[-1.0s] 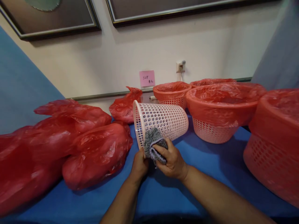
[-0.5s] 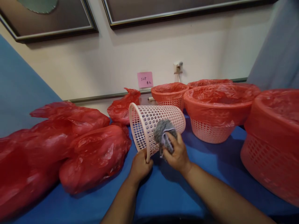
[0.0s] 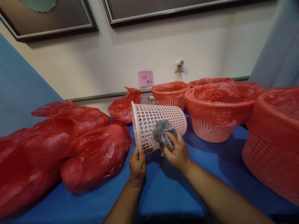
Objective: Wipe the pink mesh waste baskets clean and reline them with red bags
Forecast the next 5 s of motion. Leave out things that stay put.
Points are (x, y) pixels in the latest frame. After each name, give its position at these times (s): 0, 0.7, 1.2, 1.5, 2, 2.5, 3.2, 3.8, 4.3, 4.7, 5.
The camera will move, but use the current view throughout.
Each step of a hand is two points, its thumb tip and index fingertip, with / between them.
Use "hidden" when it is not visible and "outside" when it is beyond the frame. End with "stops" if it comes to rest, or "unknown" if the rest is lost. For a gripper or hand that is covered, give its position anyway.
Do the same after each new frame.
light pink mesh waste basket: (158, 126) (155, 125) (154, 125) (153, 125) (158, 124) (151, 127) (152, 127) (154, 127) (151, 127) (151, 128) (156, 126)
gray cleaning cloth: (164, 134) (162, 135) (158, 140) (177, 133) (154, 146) (181, 130) (180, 131) (161, 138) (157, 143) (182, 130) (158, 143)
left hand: (143, 149)/(146, 144) (141, 149)/(146, 146) (145, 150)/(150, 147) (149, 150)/(152, 145) (154, 156)/(154, 153) (146, 154)/(148, 149) (149, 157)/(154, 153) (145, 156)/(146, 151) (149, 159)/(152, 155) (145, 160)/(150, 150) (153, 159)/(156, 156)
right hand: (166, 146)/(164, 132) (165, 146)/(162, 133) (161, 154)/(156, 139) (174, 133)/(176, 125) (159, 163)/(151, 148) (179, 129)/(184, 122) (178, 130)/(181, 122) (165, 150)/(161, 136) (161, 157)/(157, 142) (181, 127)/(183, 122) (162, 155)/(158, 139)

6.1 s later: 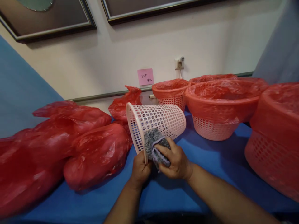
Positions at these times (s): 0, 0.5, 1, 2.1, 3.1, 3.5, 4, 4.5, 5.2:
light pink mesh waste basket: (156, 126) (153, 128) (159, 126) (150, 129) (149, 127) (150, 129) (150, 129) (145, 123) (151, 130)
gray cleaning cloth: (156, 146) (175, 125) (154, 146) (179, 133) (151, 147) (180, 139) (165, 135) (152, 149) (184, 132)
left hand: (153, 158)/(156, 155) (149, 159)/(154, 154) (153, 156)/(153, 149) (148, 162)/(151, 158) (145, 161)/(146, 151) (144, 165)/(147, 150) (144, 162)/(148, 150) (145, 151)/(146, 143) (141, 161)/(144, 155)
right hand: (161, 160)/(155, 144) (175, 135)/(175, 123) (161, 159)/(155, 143) (178, 135)/(182, 126) (155, 162)/(153, 146) (179, 138)/(184, 130) (166, 145)/(168, 132) (156, 165)/(151, 149) (182, 136)/(187, 127)

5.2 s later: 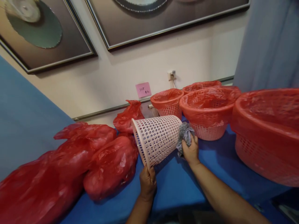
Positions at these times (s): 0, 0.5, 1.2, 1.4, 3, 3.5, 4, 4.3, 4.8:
gray cleaning cloth: (185, 136) (180, 139) (166, 149) (184, 139) (168, 156) (187, 140) (170, 148) (185, 141) (177, 144)
left hand: (152, 166)/(153, 160) (157, 168)/(159, 170) (158, 164)/(160, 159) (158, 167)/(161, 159) (165, 169)/(167, 163) (163, 168)/(163, 160) (161, 169)/(164, 163) (159, 170)/(164, 162) (162, 167)/(165, 162)
right hand: (183, 140)/(187, 132) (180, 142)/(181, 134) (171, 160)/(169, 147) (182, 142)/(184, 134) (171, 168)/(167, 155) (186, 139)/(189, 133) (173, 159)/(173, 145) (185, 139)/(186, 135) (178, 151)/(179, 140)

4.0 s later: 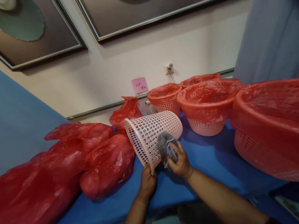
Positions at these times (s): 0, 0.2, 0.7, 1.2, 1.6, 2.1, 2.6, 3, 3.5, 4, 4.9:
gray cleaning cloth: (167, 146) (182, 138) (174, 142) (162, 156) (184, 138) (172, 141) (165, 153) (173, 141) (160, 162) (181, 137) (166, 148)
left hand: (158, 167)/(161, 161) (157, 168)/(161, 161) (159, 166)/(163, 160) (165, 167)/(166, 160) (159, 173)/(163, 163) (158, 167)/(163, 161) stops
right hand: (170, 157)/(169, 144) (182, 136)/(184, 131) (175, 149)/(176, 137) (168, 171)/(161, 160) (182, 138)/(185, 130) (174, 150)/(174, 138) (169, 166)/(165, 153) (175, 148)/(175, 137) (166, 175)/(159, 162) (179, 143)/(182, 134) (169, 162)/(166, 149)

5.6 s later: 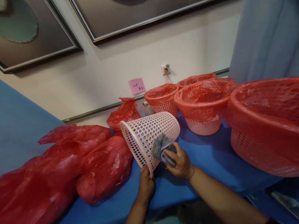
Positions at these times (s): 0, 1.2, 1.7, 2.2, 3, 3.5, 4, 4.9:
light pink mesh waste basket: (150, 137) (150, 131) (152, 125) stops
gray cleaning cloth: (164, 149) (184, 153) (177, 156) (178, 149) (180, 130) (177, 154) (174, 150) (181, 138)
left hand: (156, 169)/(158, 161) (148, 135)/(144, 125) (162, 123)/(159, 116) (161, 123)/(159, 117) (160, 122)/(159, 118) (170, 130)/(160, 117) (165, 134)/(159, 120) (164, 129)/(160, 120)
right hand: (168, 162)/(163, 151) (183, 151)/(182, 141) (178, 155)/(175, 143) (176, 146)/(176, 139) (180, 131)/(182, 124) (176, 152)/(174, 145) (173, 148)/(174, 141) (179, 138)/(180, 128)

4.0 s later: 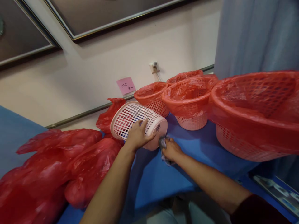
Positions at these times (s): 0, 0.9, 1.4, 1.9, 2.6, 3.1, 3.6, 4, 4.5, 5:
gray cleaning cloth: (164, 148) (171, 136) (170, 140) (160, 157) (169, 128) (162, 134) (157, 149) (153, 141) (158, 133) (164, 130)
left hand: (154, 133)/(148, 120) (153, 129)/(149, 120) (152, 128)/(149, 120) (152, 128)/(149, 120) (148, 125)/(149, 120) (147, 125)/(149, 120) (146, 126)/(148, 121) (146, 126)/(148, 121) (149, 125)/(149, 120) (153, 129)/(153, 120)
right hand: (164, 146)/(164, 139) (169, 136)/(170, 127) (168, 139)/(168, 131) (162, 151)/(161, 140) (167, 135)/(168, 124) (165, 141)/(164, 130) (162, 154)/(158, 144) (158, 153)/(152, 143) (161, 143)/(158, 132) (165, 138)/(163, 127)

